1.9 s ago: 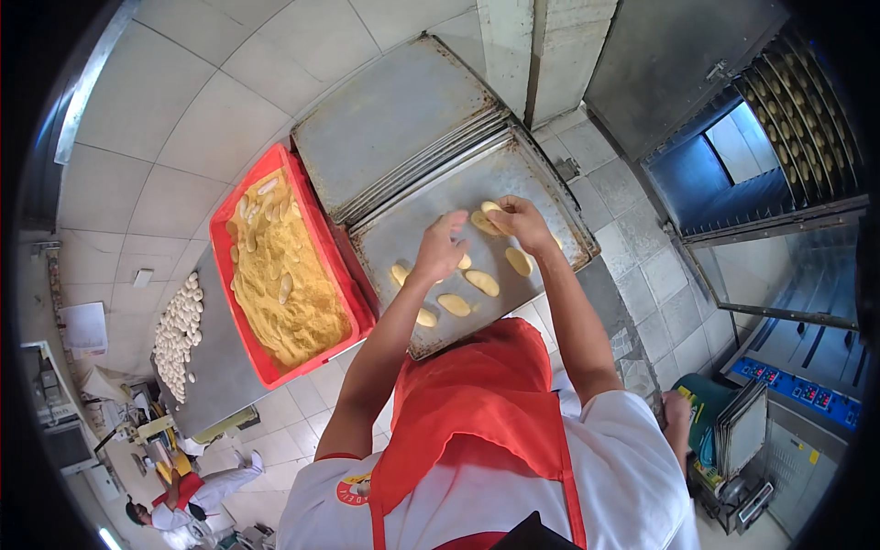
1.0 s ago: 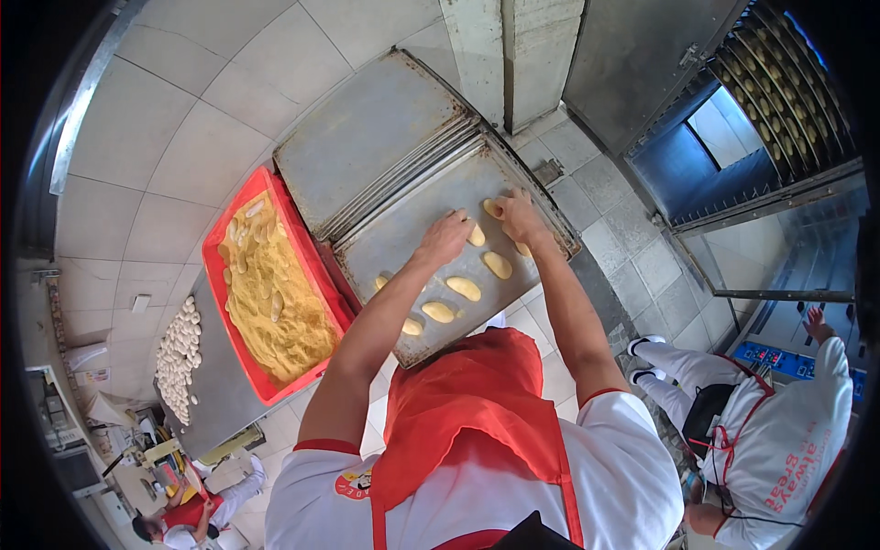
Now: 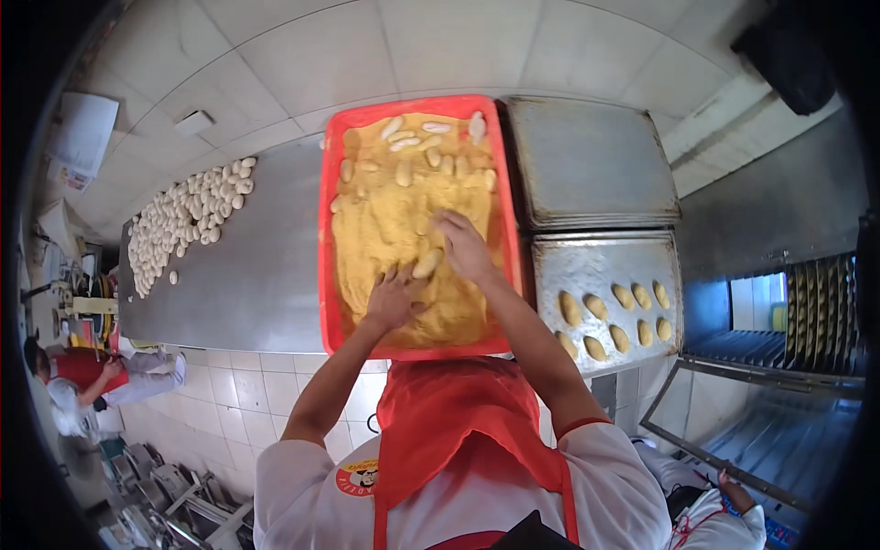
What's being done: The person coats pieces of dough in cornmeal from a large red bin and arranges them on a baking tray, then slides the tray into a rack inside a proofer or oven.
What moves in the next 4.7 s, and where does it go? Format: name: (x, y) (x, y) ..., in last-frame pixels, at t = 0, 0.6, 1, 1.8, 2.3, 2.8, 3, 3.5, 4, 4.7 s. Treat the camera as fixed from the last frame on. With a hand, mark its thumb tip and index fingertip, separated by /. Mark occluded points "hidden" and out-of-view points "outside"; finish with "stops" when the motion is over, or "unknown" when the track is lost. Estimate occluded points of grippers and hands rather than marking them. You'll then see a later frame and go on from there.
metal baking tray: (608, 300) (608, 300) (608, 300) (608, 300) (608, 300) (608, 300) (608, 300) (608, 300) (600, 297) (633, 310)
glass proofer door: (749, 426) (749, 426) (749, 426) (749, 426) (749, 426) (749, 426) (749, 426) (757, 395) (797, 438) (797, 438)
coated dough piece: hidden hidden hidden (604, 256) (663, 244) (660, 252) (661, 259) (669, 267) stops
left hand: (420, 306)/(423, 279) (371, 180)/(374, 169) (424, 145)/(419, 146) (559, 268)/(561, 254) (641, 239)/(631, 221) (622, 260)/(628, 248) (610, 258)/(616, 252) (621, 260)/(633, 252) (511, 344)/(502, 337) (536, 323)/(523, 319)
right hand: (447, 242)/(434, 229) (406, 164)/(419, 156) (433, 180)/(442, 171) (593, 267)/(599, 256) (650, 249)/(652, 249) (641, 262)/(644, 254) (648, 270)/(648, 258) (738, 406)/(740, 406) (669, 346)/(666, 340) (675, 358)/(677, 352)

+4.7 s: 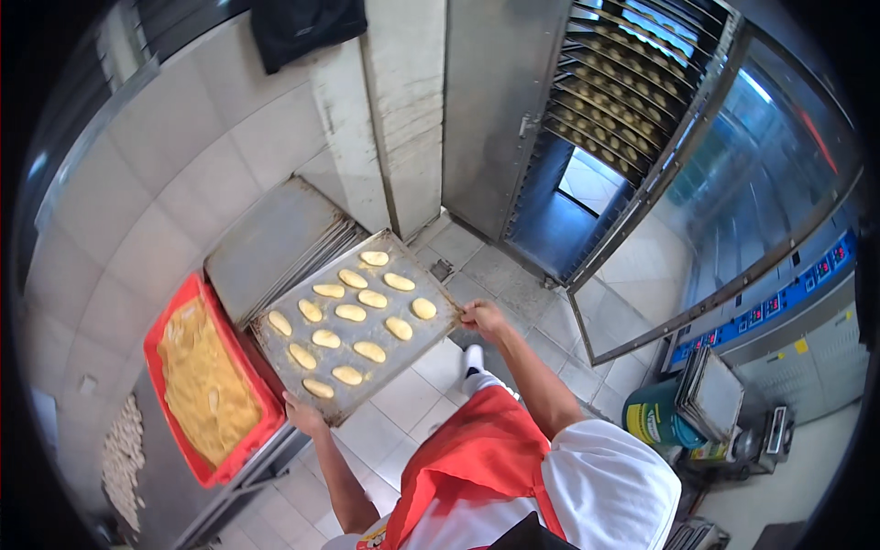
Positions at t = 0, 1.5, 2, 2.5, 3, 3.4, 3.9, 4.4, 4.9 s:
metal baking tray: (355, 322) (567, 188) (572, 168) hidden hidden hidden hidden hidden hidden
left hand: (283, 392)/(292, 395) (509, 163)/(500, 175) (489, 174)/(484, 183) (482, 257)/(469, 266) (422, 427)/(397, 437) (342, 527)/(329, 533) (246, 452)/(205, 449) (188, 366)/(169, 358) (179, 349)/(185, 350)
right hand: (461, 314)/(461, 307) (610, 240)/(604, 242) (596, 191)/(591, 191) (519, 235)/(509, 236) (439, 368)/(424, 369) (300, 437)/(293, 424) (208, 370)/(226, 340) (189, 306)/(195, 296) (178, 346)/(185, 339)

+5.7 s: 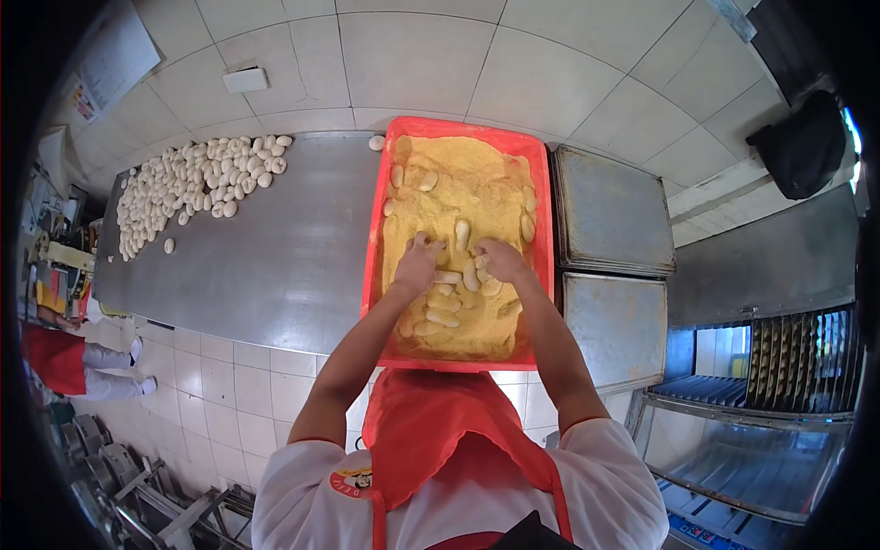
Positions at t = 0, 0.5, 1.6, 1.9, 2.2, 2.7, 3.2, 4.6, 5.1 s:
coated dough piece: hidden (479, 254) (606, 358) (632, 352) (646, 353) stops
coated dough piece: hidden hidden (557, 354) (557, 354) (596, 345) (609, 352) (633, 358) stops
coated dough piece: hidden hidden hidden (596, 368) (612, 366) (612, 366) (608, 359) (619, 361) (619, 361)
coated dough piece: hidden hidden hidden hidden hidden hidden hidden (507, 267) (521, 305)
coated dough piece: hidden hidden hidden hidden hidden hidden hidden (470, 289) (473, 271)
left hand: (437, 264)/(440, 248) (440, 297)/(436, 283) (583, 365)/(588, 352) (610, 358)/(614, 344) (637, 353)/(641, 338) (620, 354)/(627, 354) (586, 361)/(593, 358) (469, 303)/(470, 284) (473, 278)/(474, 265)
right hand: (490, 262)/(482, 250) (467, 263)/(478, 253) (598, 364)/(602, 354) (629, 353)/(630, 349) (644, 352)/(645, 348) (645, 359)/(647, 355) (607, 365)/(608, 363) (505, 285)/(503, 271) (506, 319)/(505, 306)

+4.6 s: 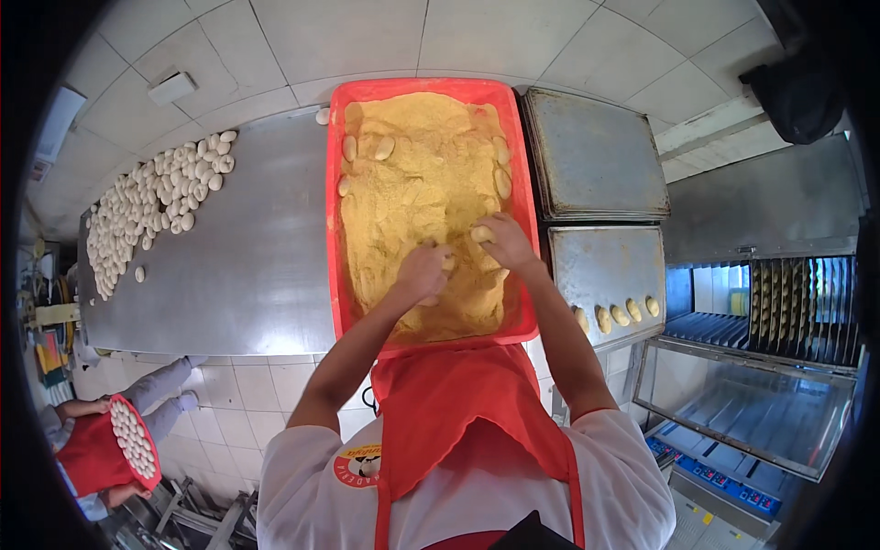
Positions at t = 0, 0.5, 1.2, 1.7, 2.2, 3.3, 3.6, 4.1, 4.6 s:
coated dough piece: (481, 234) (494, 275) (613, 268) (649, 268) stops
coated dough piece: (445, 258) (445, 242) (591, 286) (621, 281) stops
coated dough piece: hidden hidden hidden hidden hidden hidden hidden (419, 249) (584, 263)
coated dough piece: hidden hidden hidden hidden hidden (376, 267) (384, 265) (398, 260) (556, 261)
left hand: (447, 274)/(445, 253) (445, 250)/(444, 234) (583, 287)/(589, 274) (622, 279)/(619, 261) (552, 290)/(555, 272) (390, 270)/(383, 256) (410, 273)/(411, 254) (402, 246)/(404, 236) (558, 254)/(550, 256)
right hand: (484, 248)/(480, 233) (490, 288)/(487, 272) (608, 276)/(604, 272) (639, 270)/(639, 266) (642, 278)/(643, 270) (440, 242)/(420, 230) (437, 215)/(428, 197) (420, 248)/(415, 235) (577, 262)/(575, 254)

